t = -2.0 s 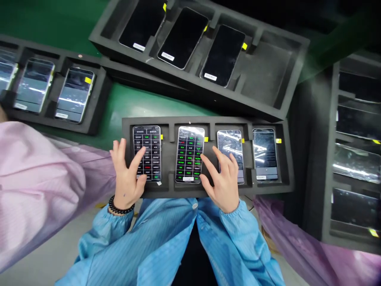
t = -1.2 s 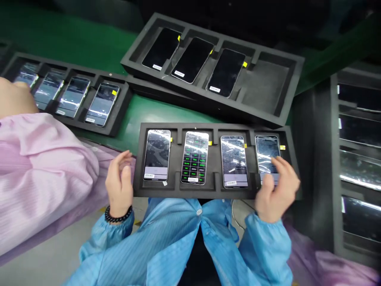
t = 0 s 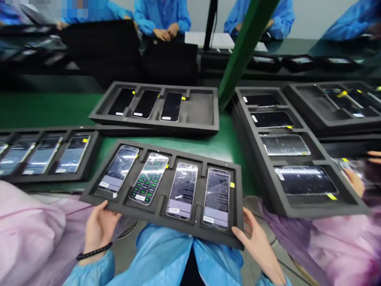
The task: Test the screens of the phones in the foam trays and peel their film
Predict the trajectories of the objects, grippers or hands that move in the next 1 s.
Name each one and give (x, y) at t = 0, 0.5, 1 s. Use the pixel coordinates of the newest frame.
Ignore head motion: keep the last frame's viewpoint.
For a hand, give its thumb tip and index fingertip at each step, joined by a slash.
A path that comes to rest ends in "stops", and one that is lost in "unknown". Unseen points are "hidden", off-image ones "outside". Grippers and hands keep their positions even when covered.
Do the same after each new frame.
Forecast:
black foam tray with four lit phones: (167, 189) (147, 146) (117, 80)

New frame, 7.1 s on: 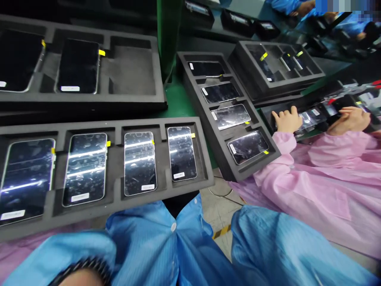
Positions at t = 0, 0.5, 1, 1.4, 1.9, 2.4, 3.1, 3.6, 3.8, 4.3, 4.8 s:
right hand: (293, 102)/(285, 114) (305, 101)/(290, 110) (197, 201)/(192, 193) (202, 167)/(193, 157) (200, 167)/(190, 158) (201, 168)/(191, 156) (201, 166)/(193, 150) (188, 170)/(182, 161) (194, 165)/(190, 150) (188, 156)/(182, 145) (184, 156)/(178, 142)

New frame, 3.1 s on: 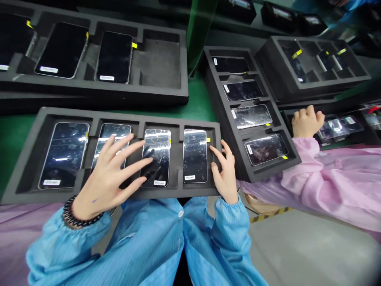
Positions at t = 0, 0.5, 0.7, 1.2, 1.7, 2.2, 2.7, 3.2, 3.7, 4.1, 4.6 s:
left hand: (140, 174)/(153, 159) (142, 172)/(155, 160) (144, 161)/(156, 142) (149, 159)/(161, 140) (153, 151)/(158, 135) (136, 164)/(144, 143) (143, 156)/(150, 135) (140, 155)/(148, 137) (148, 145)/(152, 132) (161, 145)/(167, 131) (137, 164)/(149, 146)
right hand: (215, 164)/(210, 147) (203, 165)/(198, 156) (211, 161)/(207, 146) (205, 151)/(199, 141) (201, 151)/(196, 137) (208, 156)/(203, 143) (196, 142)/(192, 133) (206, 151)/(200, 144) (202, 153)/(196, 143) (203, 153)/(197, 144) (199, 162)/(193, 154)

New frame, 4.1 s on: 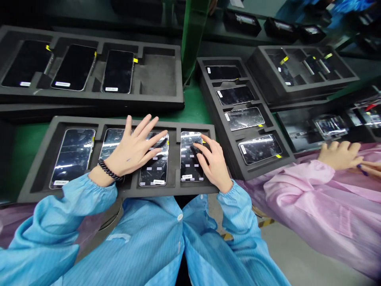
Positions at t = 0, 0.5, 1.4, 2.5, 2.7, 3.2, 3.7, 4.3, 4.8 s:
left hand: (160, 146)/(165, 134) (138, 163)/(149, 148) (153, 162)/(159, 146) (127, 175)/(141, 155) (127, 174)/(140, 155) (129, 176)/(141, 157) (140, 176)/(147, 156) (141, 189)/(149, 169) (119, 196)/(138, 167)
right hand: (199, 154)/(194, 145) (196, 161)/(190, 154) (190, 162)/(186, 154) (189, 187)/(183, 181) (196, 189)/(189, 184) (213, 185)/(202, 180) (156, 170)/(153, 158) (162, 181)/(158, 173) (154, 194)/(153, 185)

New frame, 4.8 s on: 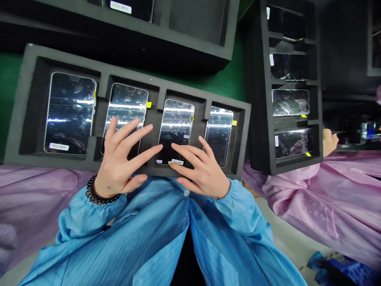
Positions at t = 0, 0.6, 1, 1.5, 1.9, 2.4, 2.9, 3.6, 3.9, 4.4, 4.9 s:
left hand: (144, 180)/(164, 147) (142, 178)/(161, 146) (144, 176)/(163, 146) (159, 157)/(176, 134) (156, 151)/(174, 130) (155, 153)/(174, 130) (156, 153)/(174, 131) (160, 152)/(176, 131) (157, 151)/(175, 131) (156, 152)/(172, 131) (159, 153)/(173, 131)
right hand: (177, 178)/(174, 166) (192, 155)/(189, 138) (225, 169)/(209, 161) (222, 128)/(218, 117) (209, 125)/(210, 113) (237, 125)/(232, 119) (235, 136)/(230, 129) (242, 168)/(228, 161) (218, 126)/(214, 117) (211, 154)/(206, 144) (217, 176)/(206, 168)

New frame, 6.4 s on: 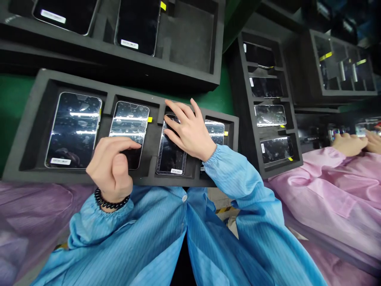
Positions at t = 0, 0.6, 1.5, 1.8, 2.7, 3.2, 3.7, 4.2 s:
right hand: (163, 130)/(165, 120) (191, 129)/(192, 127) (185, 182)/(183, 174) (189, 151)/(185, 140) (190, 174)/(183, 166) (194, 169)/(184, 174) (168, 125)/(165, 120) (163, 169)/(161, 161)

